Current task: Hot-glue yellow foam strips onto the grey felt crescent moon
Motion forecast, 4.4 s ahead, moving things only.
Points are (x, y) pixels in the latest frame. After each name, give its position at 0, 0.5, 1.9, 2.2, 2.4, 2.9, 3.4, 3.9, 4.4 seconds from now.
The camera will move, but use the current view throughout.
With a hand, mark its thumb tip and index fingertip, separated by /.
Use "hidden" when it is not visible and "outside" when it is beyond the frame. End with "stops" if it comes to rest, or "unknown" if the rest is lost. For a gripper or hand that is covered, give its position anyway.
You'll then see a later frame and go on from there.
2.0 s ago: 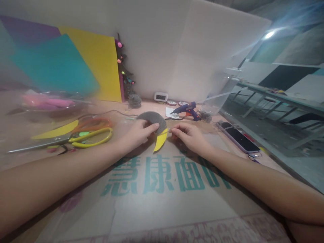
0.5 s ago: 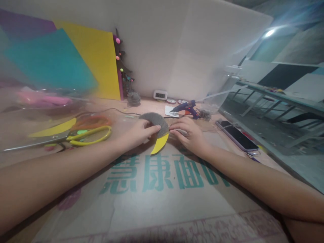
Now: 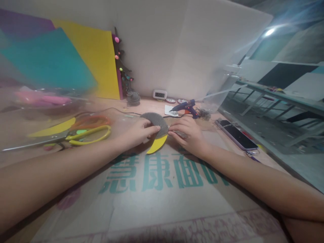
right hand: (169, 133)/(168, 132) (174, 128)/(168, 129) (172, 128)/(168, 128) (170, 132)/(170, 135) (171, 129)/(171, 133) (172, 127)/(172, 133) (177, 121)/(179, 122) stops

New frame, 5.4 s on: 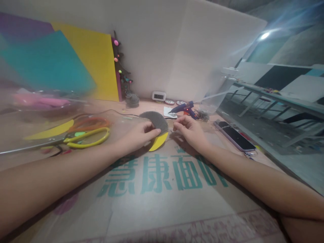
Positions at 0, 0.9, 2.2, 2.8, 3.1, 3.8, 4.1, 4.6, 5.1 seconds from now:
left hand: (161, 131)/(159, 135) (162, 132)/(159, 136) (161, 132)/(156, 138) (162, 134)/(153, 143) (161, 132)/(160, 137) (167, 137)/(157, 138) (165, 135)/(155, 139) (164, 133)/(157, 141) (162, 130)/(157, 138)
right hand: (175, 124)/(176, 125) (173, 126)/(173, 131) (169, 132)/(170, 132) (170, 132)/(170, 134) (175, 126)/(169, 129) (170, 130)/(172, 136) (169, 132)/(170, 138) (169, 132)/(171, 136) (169, 131)/(171, 135)

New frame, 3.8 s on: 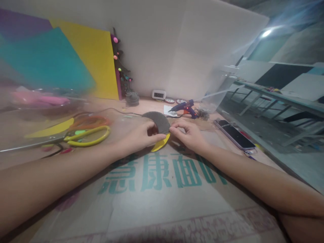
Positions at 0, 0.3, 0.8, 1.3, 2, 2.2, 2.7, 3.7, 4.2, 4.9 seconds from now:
left hand: (167, 135)/(157, 136) (165, 134)/(155, 137) (164, 132)/(157, 139) (163, 128)/(157, 136) (165, 135)/(156, 140) (164, 132)/(161, 138) (162, 127)/(157, 137) stops

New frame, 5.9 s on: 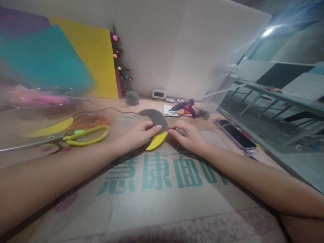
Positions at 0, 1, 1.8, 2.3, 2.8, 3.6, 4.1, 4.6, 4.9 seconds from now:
left hand: (163, 126)/(150, 135) (163, 126)/(151, 135) (165, 130)/(156, 138) (164, 134)/(157, 139) (163, 128)/(156, 138) (163, 129)/(158, 137) (164, 131)/(159, 137) (163, 130)/(158, 137) (164, 128)/(159, 133)
right hand: (169, 131)/(167, 133) (174, 123)/(168, 127) (170, 129)/(171, 132) (170, 128)/(172, 134) (170, 128)/(172, 133) (172, 127)/(172, 133) stops

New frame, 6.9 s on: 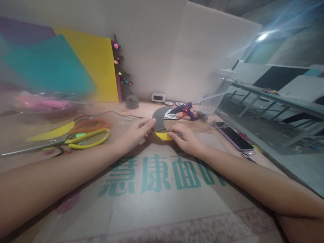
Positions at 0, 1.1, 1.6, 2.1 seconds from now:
grey felt crescent moon with yellow foam tip: (159, 121) (149, 118) stops
left hand: (156, 121)/(153, 131) (152, 120)/(150, 123) stops
right hand: (168, 133)/(169, 138) (189, 113)/(194, 119) (189, 116)/(189, 111) unknown

